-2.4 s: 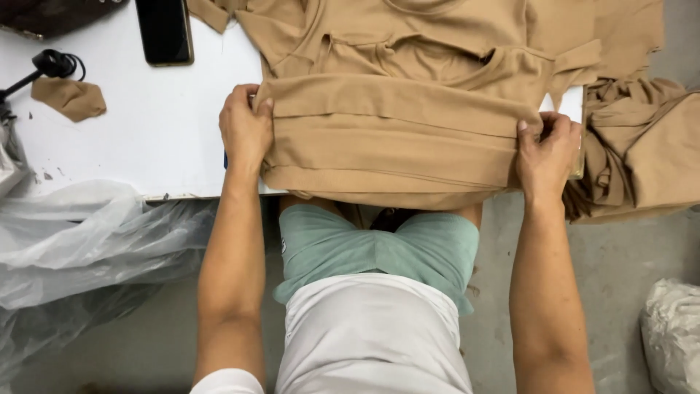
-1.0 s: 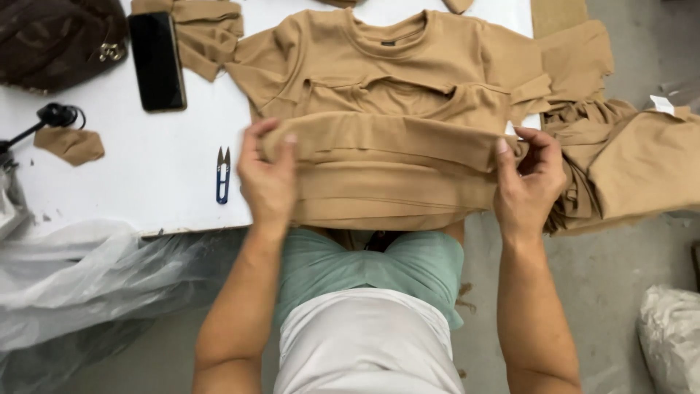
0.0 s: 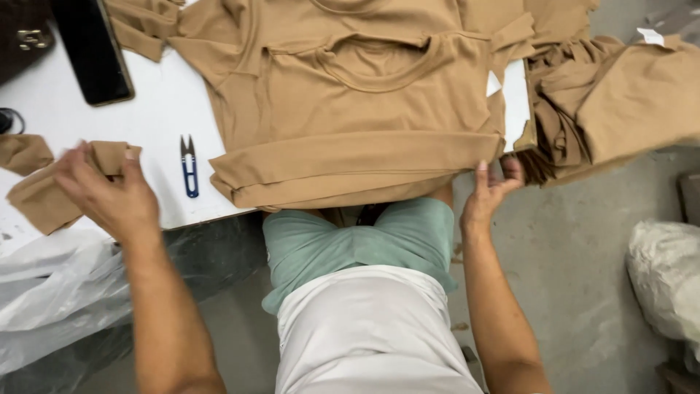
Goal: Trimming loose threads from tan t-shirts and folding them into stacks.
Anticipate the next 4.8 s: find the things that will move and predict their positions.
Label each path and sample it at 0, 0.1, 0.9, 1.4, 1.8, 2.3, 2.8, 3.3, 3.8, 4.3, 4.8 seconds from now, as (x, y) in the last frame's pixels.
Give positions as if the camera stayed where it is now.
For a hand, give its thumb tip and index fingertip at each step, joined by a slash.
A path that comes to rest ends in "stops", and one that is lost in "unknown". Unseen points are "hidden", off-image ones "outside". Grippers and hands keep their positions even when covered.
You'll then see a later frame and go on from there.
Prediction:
folded tan garment bundle: (370, 123) (371, 122) (366, 130) (371, 123) (371, 124) (382, 125) (385, 128) (385, 128) (404, 115) (411, 123) (386, 130)
small tan fabric piece: (68, 186) (81, 182) (81, 182) (81, 182) (81, 182) (81, 182) (72, 186) (46, 135) outside outside outside
left hand: (133, 158)/(92, 142) (187, 165)/(158, 153) (212, 186)/(201, 190) (227, 169)/(208, 162) (231, 169)/(213, 156) (228, 156)/(212, 142) (117, 165)/(94, 167) (43, 122)/(9, 111) outside outside (250, 189)/(216, 182)
right hand: (486, 165)/(507, 162) (472, 173)/(478, 169) (484, 185)/(484, 185) (463, 149)/(488, 136) (450, 162)/(469, 136) (511, 139)/(517, 133) (487, 179)/(499, 168) (473, 173)/(475, 168) (471, 180)/(471, 174) (473, 182)/(483, 165) (488, 186)/(492, 181)

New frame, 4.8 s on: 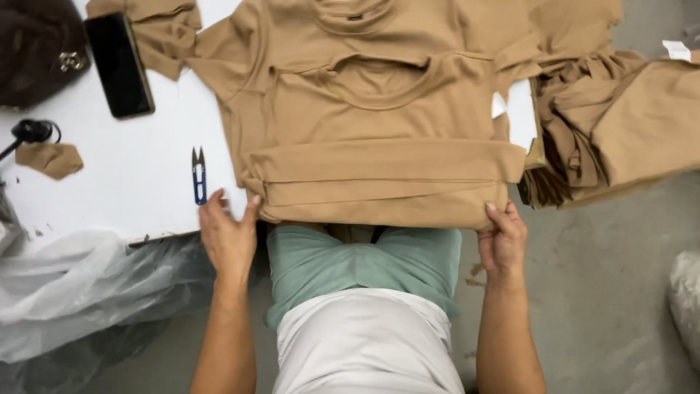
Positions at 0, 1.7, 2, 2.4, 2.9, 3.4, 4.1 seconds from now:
folded tan garment bundle: (381, 144) (332, 151) (73, 155) (124, 217) (117, 208) (99, 218) (116, 220)
left hand: (254, 198)/(223, 192) (155, 90)/(144, 70) outside (81, 266)/(71, 265) (37, 266)/outside (201, 155)/(192, 156) (225, 141)/(210, 135)

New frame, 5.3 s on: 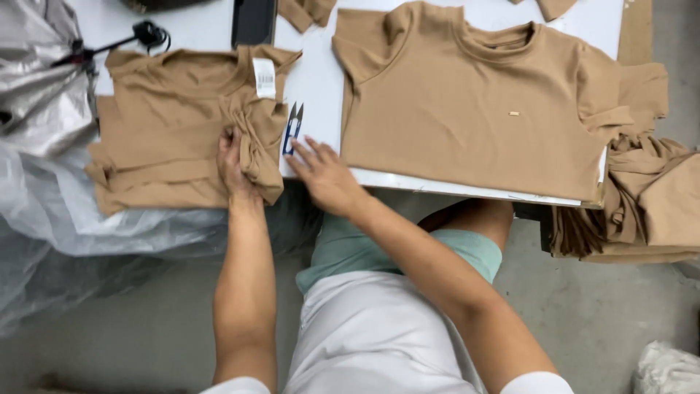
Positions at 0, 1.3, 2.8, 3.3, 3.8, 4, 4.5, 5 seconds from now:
tan t-shirt with small badge: (476, 107) (476, 107) (443, 119) (448, 113) (450, 112) (450, 116) (451, 115) (434, 117)
blue thread snips: (292, 129) (350, 127) (262, 114) (254, 96) (366, 99) (369, 101) (333, 51) (333, 120)
left hand: (238, 127)/(237, 122) (362, 117)/(368, 128) (282, 107)/(269, 111) (278, 93)/(263, 87) (378, 106)/(374, 100) (380, 104)/(376, 100) (343, 38)/(338, 34) (345, 118)/(326, 112)
right hand: (303, 176)/(290, 157) (416, 194)/(423, 179) (466, 180)/(455, 159) (463, 182)/(456, 156) (461, 180)/(454, 151) (461, 178)/(456, 148) (463, 175)/(461, 144) (459, 176)/(462, 144)

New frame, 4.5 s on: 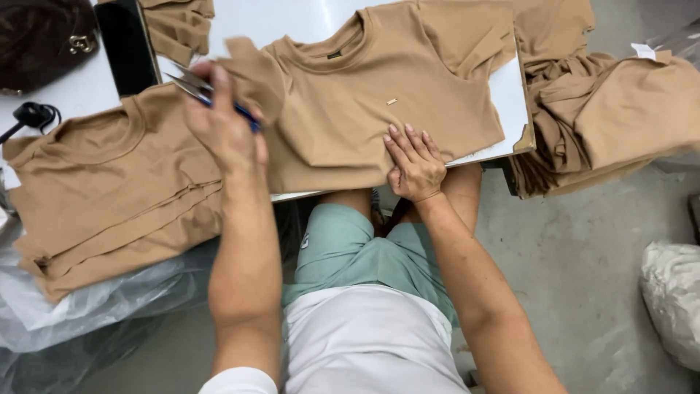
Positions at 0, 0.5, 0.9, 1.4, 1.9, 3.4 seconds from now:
tan t-shirt with small badge: (372, 107) (362, 117) (365, 115) (373, 117) (436, 119) (424, 139)
blue thread snips: (213, 96) (253, 153) (256, 152) (240, 157) hidden (237, 132)
left hand: (223, 77)/(216, 75) (267, 144)/(249, 143) (261, 144)/(250, 144) (244, 138)/(236, 144) outside (374, 181)/(365, 166)
right hand: (396, 167)/(384, 137) (393, 168)/(384, 137) (403, 156)/(397, 135) (511, 97)/(515, 102) outside (577, 134)/(551, 144)

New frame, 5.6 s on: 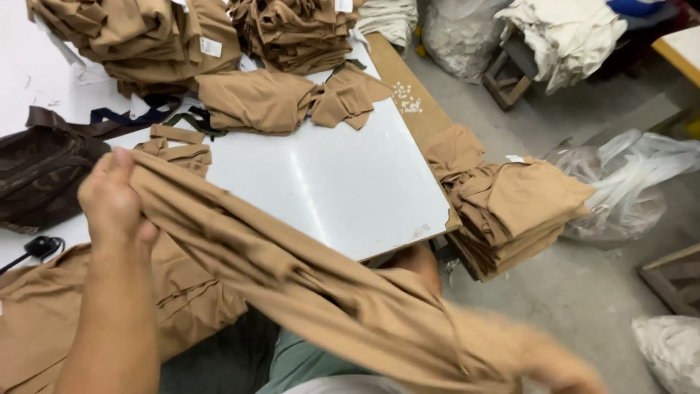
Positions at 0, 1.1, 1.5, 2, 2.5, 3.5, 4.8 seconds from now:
tan t-shirt with small badge: (323, 290) (339, 183) (335, 180) (354, 185) (307, 159) (310, 208) (295, 197)
blue thread snips: hidden (231, 219) (225, 208) (247, 227) (176, 137) (280, 220) (295, 238)
left hand: (124, 151)/(138, 158) (232, 228)/(223, 216) (225, 220)/(224, 209) (265, 222)/(263, 218) (220, 113)/(208, 106) (297, 223)/(296, 221) (313, 227)/(313, 225)
right hand: (550, 330)/(559, 294) (338, 260)/(343, 250) (319, 259)/(324, 258) (356, 248)/(352, 250) (414, 93)/(407, 97) (351, 244)/(347, 239) (317, 261)/(324, 247)

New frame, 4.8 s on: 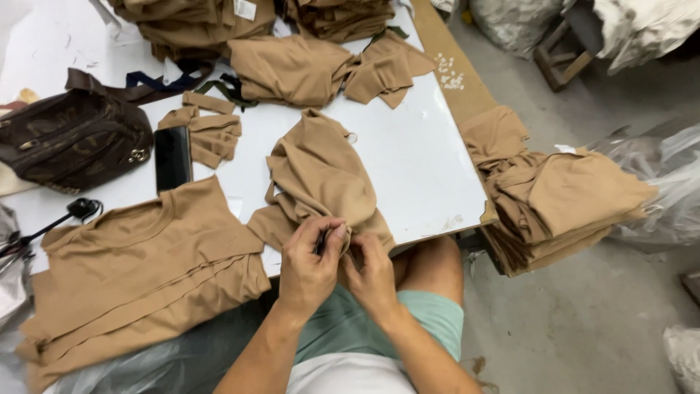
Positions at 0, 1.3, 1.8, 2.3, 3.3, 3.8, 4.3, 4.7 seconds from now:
tan t-shirt with small badge: (323, 186) (337, 208) (329, 192) stops
blue thread snips: (322, 241) (301, 214) (347, 202) (356, 211) (368, 216) stops
left hand: (340, 224)/(341, 221) (319, 206)/(317, 201) (355, 194)/(352, 206) (355, 207)/(358, 201) (373, 225)/(362, 207) stops
right hand: (341, 253)/(350, 240) (389, 206)/(382, 208) (368, 210)/(368, 208) (369, 207)/(367, 208) (376, 212)/(369, 212) stops

